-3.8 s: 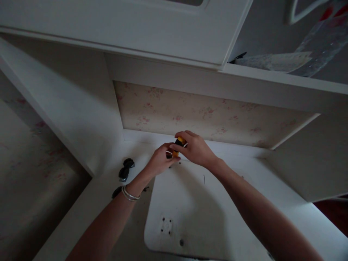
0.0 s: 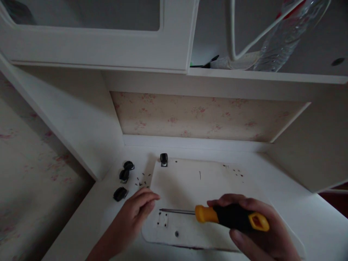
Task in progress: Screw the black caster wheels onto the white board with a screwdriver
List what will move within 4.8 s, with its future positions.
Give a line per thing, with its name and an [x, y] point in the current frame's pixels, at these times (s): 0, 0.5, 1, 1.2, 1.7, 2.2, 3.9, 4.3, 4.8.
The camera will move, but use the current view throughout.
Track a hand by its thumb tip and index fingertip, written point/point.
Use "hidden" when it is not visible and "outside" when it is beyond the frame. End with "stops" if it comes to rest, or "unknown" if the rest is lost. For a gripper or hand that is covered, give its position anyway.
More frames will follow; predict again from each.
yellow and black screwdriver: [217, 215] [186, 157] [172, 152] [170, 152] [171, 151] [170, 153] [155, 155] [160, 155] [158, 153]
black caster wheel: [164, 159] [164, 159] [160, 158] [161, 158] [162, 158] [162, 163] [163, 170] stops
small dark screw: [160, 199] [159, 176] [158, 162] [160, 163] hidden hidden hidden hidden hidden
right hand: [235, 221]/[241, 203] [187, 157]/[194, 147] [172, 152]/[177, 142] [170, 151]/[174, 141] [171, 151]/[175, 141] [171, 154]/[174, 144] [152, 148]/[147, 142] [154, 148]/[151, 142] [150, 150]/[156, 145]

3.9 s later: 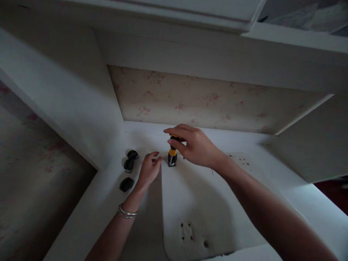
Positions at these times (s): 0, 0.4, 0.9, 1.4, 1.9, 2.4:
left hand: [162, 156]/[161, 153] [179, 154]/[174, 151] [178, 154]/[174, 154] [178, 153]/[174, 155] [180, 154]/[176, 154] [176, 151]/[172, 150]
right hand: [170, 139]/[162, 132] [172, 139]/[166, 132] [168, 142]/[172, 136] [165, 142]/[166, 134] [168, 143]/[164, 129] [171, 142]/[165, 124]

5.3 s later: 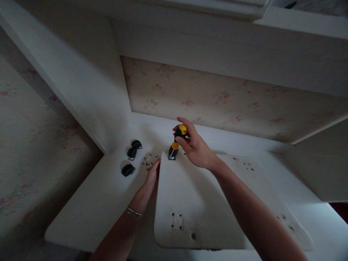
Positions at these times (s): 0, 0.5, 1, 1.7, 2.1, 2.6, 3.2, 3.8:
left hand: [164, 156]/[170, 160] [164, 161]/[167, 162] [171, 150]/[167, 139] [175, 146]/[175, 143] [178, 148]/[176, 144] [174, 148]/[173, 143] [175, 148]/[175, 143] [176, 147]/[177, 146]
right hand: [177, 138]/[176, 119] [170, 142]/[171, 127] [171, 140]/[166, 122] [171, 141]/[167, 126] [170, 141]/[167, 125] [167, 140]/[164, 123] [168, 141]/[165, 123] [172, 142]/[169, 119]

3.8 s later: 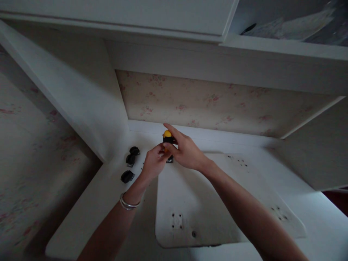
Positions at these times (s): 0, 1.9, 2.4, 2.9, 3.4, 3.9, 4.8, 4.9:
left hand: [172, 149]/[172, 148] [165, 169]/[164, 164] stops
right hand: [167, 144]/[163, 124] [165, 155]/[157, 147] [154, 148]/[153, 134] [158, 139]/[160, 133] [158, 144]/[157, 133] [157, 146]/[155, 132] [160, 142]/[154, 126] [160, 142]/[157, 129]

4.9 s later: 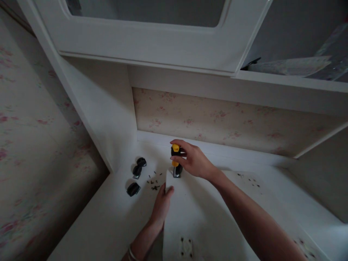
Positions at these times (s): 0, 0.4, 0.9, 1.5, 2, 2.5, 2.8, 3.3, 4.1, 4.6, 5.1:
left hand: [174, 186]/[173, 180] [174, 186]/[174, 180] [174, 187]/[174, 180] [175, 186]/[175, 181] [174, 186]/[174, 180] [174, 187]/[175, 180] [174, 187]/[174, 182] [174, 187]/[176, 182] [157, 199]/[159, 206] [159, 178]/[162, 178] [164, 178]/[161, 173]
right hand: [173, 157]/[170, 144] [173, 158]/[168, 143] [172, 159]/[171, 145] [171, 161]/[173, 148] [170, 158]/[175, 147] [165, 163]/[164, 159] [164, 148]/[170, 152] [154, 155]/[157, 154] [153, 155]/[159, 156] [168, 151]/[170, 151] [170, 154]/[172, 152]

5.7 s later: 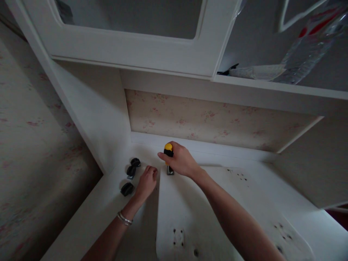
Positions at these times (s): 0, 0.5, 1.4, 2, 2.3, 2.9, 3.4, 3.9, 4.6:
yellow and black screwdriver: [169, 157] [167, 148] [211, 186] [216, 191] [216, 193] [216, 205] hidden hidden [202, 168]
small dark screw: hidden [151, 182] [168, 197] [172, 199] [172, 201] [170, 204] [172, 197] [171, 193] [178, 164]
left hand: [154, 173]/[158, 173] [152, 184]/[153, 186] [167, 196]/[168, 200] [170, 199]/[172, 203] [170, 199]/[173, 206] [168, 203]/[171, 208] [171, 196]/[171, 198] [171, 195]/[168, 188] [170, 202]/[170, 202]
right hand: [159, 154]/[167, 153] [160, 141]/[166, 143] [220, 178]/[221, 176] [225, 186]/[225, 181] [226, 193]/[225, 184] [230, 213]/[224, 201] unknown

